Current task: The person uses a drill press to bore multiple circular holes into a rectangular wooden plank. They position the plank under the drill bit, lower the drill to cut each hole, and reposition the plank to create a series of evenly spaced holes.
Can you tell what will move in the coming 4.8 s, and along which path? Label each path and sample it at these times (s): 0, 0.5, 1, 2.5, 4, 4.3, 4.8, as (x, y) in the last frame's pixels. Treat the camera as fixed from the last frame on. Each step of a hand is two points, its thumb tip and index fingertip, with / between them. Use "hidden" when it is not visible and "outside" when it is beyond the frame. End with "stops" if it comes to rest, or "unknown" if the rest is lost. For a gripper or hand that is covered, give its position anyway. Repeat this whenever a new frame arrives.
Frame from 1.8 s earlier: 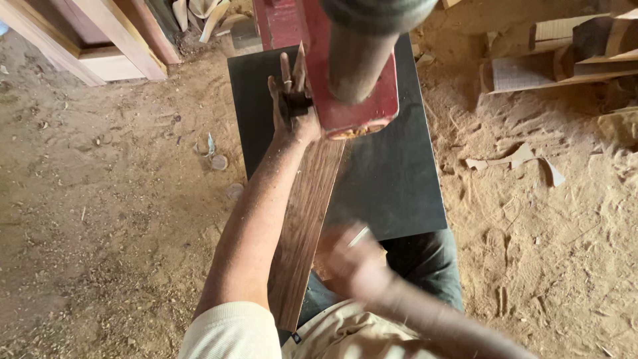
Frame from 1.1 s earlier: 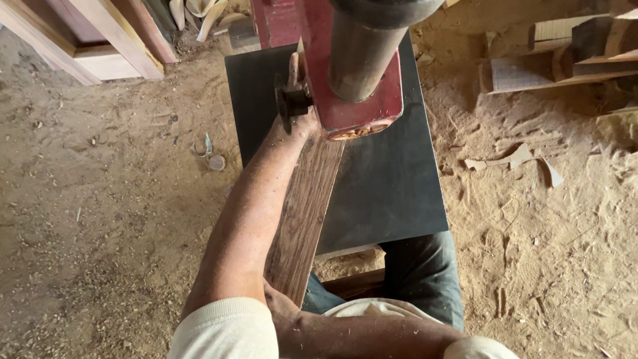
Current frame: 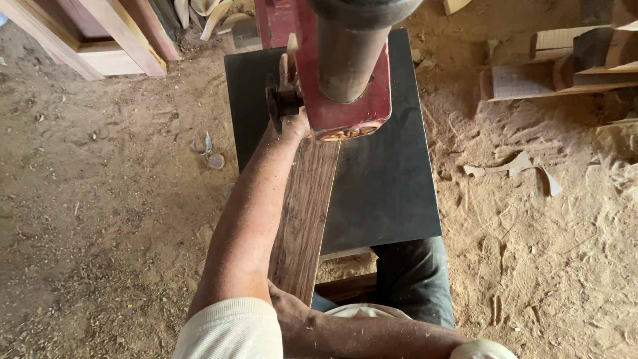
left hand: (341, 94)/(323, 45) (339, 96)/(319, 47) (339, 98)/(317, 49) (345, 110)/(309, 48) (309, 115)/(296, 54) (314, 98)/(301, 50) (308, 103)/(298, 63)

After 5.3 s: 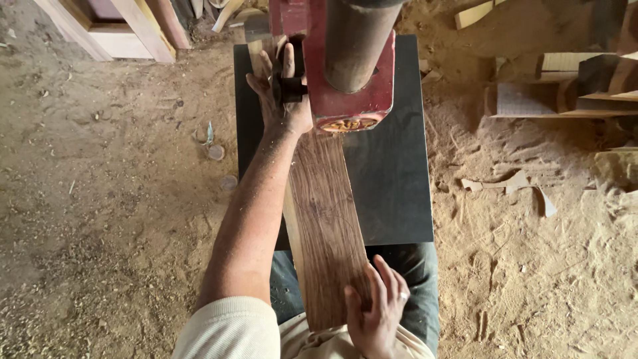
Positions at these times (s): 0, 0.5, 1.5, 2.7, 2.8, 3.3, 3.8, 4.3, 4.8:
wooden plank with round holes: (316, 179) (317, 181) (323, 171) (329, 172) stops
left hand: (319, 105)/(313, 62) (310, 91)/(312, 59) (305, 100)/(303, 55) (304, 78)/(292, 51) (304, 76)/(290, 51) (308, 80)/(284, 54) (303, 85)/(281, 58) (296, 98)/(290, 49) (299, 102)/(304, 65)
right hand: (352, 287)/(372, 264) (363, 273)/(370, 263) (390, 252)/(398, 244) (403, 235)/(412, 227) (404, 232)/(414, 225) (409, 227)/(419, 221) (414, 224)/(423, 218) (416, 219)/(426, 214) (418, 214)/(426, 207)

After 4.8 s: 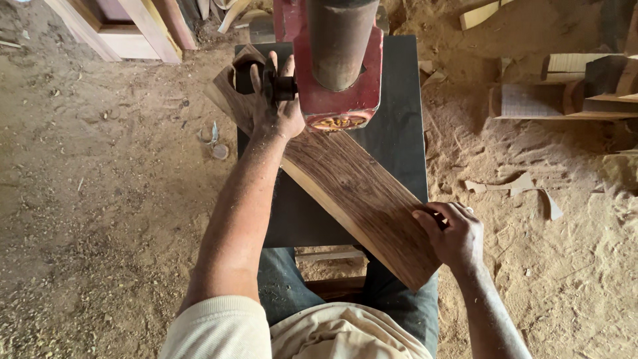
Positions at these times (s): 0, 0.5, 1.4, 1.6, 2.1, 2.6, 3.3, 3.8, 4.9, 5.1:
wooden plank with round holes: (332, 170) (333, 169) (337, 166) (338, 166) (338, 162) (339, 159) (341, 157) (343, 157) (338, 151) (336, 147)
left hand: (299, 101)/(303, 65) (300, 99)/(303, 74) (293, 111)/(295, 78) (292, 110)/(294, 77) (297, 94)/(291, 75) (300, 95)/(285, 74) (296, 92)/(283, 74) (295, 94)/(282, 75) (292, 92)/(274, 70) (299, 95)/(294, 81)
right hand: (417, 212)/(426, 206) (422, 204)/(433, 201) (434, 181)/(448, 177) (433, 177)/(450, 173) (434, 168)/(450, 166) (437, 162)/(453, 162) (438, 154)/(455, 154) (438, 148)/(456, 148) (417, 166)/(437, 152) (389, 172)/(411, 151)

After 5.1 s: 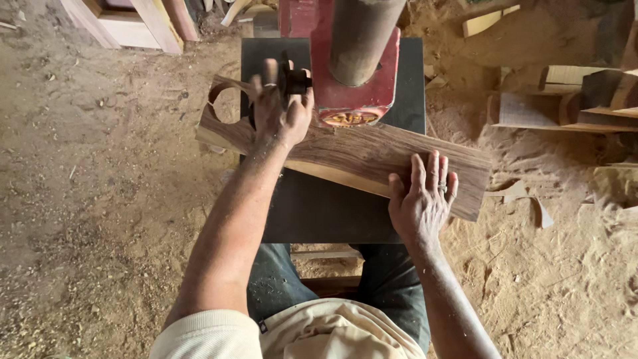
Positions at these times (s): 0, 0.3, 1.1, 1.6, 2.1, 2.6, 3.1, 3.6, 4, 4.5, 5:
wooden plank with round holes: (342, 149) (348, 146) (349, 144) (350, 144) (351, 143) (353, 141) (353, 144) (357, 146) (355, 146) (353, 141) (351, 138)
left hand: (308, 93)/(303, 78) (323, 88)/(321, 67) (315, 89)/(315, 67) (315, 90)/(310, 69) (314, 93)/(306, 71) (312, 95)/(305, 70) (308, 99)/(298, 75) (305, 100)/(293, 79) (309, 120)/(307, 78) (312, 115)/(318, 90) (317, 99)/(302, 73)
right hand: (395, 177)/(418, 157) (405, 168)/(425, 147) (407, 159)/(424, 134) (409, 152)/(425, 127) (411, 146)/(426, 120) (412, 141)/(425, 114) (413, 136)/(424, 107) (413, 128)/(422, 98) (412, 125)/(420, 95) (410, 119)/(416, 86) (407, 112)/(413, 80)

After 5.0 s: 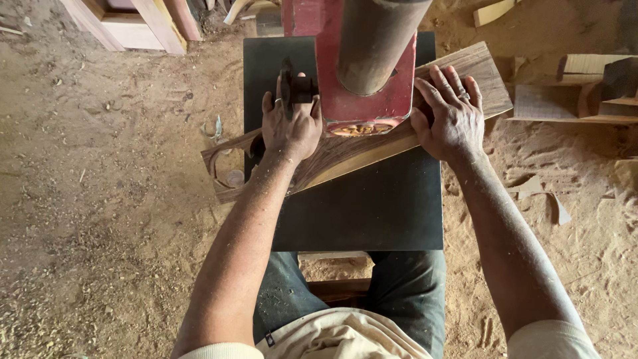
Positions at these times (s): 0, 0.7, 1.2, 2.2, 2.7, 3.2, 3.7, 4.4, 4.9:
wooden plank with round holes: (355, 141) (354, 139) (349, 142) (341, 146) stops
left hand: (318, 101)/(302, 74) (317, 101)/(300, 72) (317, 100)/(296, 77) (301, 130)/(300, 90) (311, 106)/(302, 86) (308, 127)/(305, 90) (313, 116)/(306, 98) (325, 116)/(312, 80) (324, 114)/(311, 80)
right hand: (414, 113)/(419, 78) (414, 106)/(419, 71) (412, 102)/(415, 65) (411, 89)/(413, 48) (411, 86)/(413, 47) (415, 80)/(412, 48) (370, 112)/(397, 66) (351, 89)/(389, 50) (340, 85)/(373, 45)

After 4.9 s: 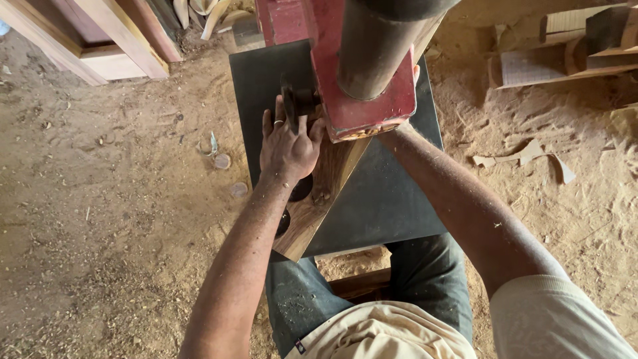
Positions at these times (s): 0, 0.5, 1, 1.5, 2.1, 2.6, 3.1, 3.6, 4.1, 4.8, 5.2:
wooden plank with round holes: (341, 147) (340, 144) (336, 144) (335, 146) (335, 146) (337, 145) (335, 145) (334, 145) (333, 140) (326, 144) (326, 145)
left hand: (322, 121)/(304, 89) (320, 119)/(299, 88) (319, 118)/(293, 88) (317, 119)/(298, 90) (316, 118)/(290, 90) (314, 117)/(288, 96) (310, 117)/(284, 96) (310, 117)/(286, 103) (309, 117)/(282, 97) (313, 113)/(301, 86) (342, 104)/(336, 63)
right hand: (332, 88)/(359, 42) (332, 87)/(356, 42) (335, 85)/(358, 42) (336, 82)/(356, 41) (337, 81)/(358, 41) (341, 80)/(359, 42) (344, 78)/(361, 40) (345, 76)/(361, 39) unknown

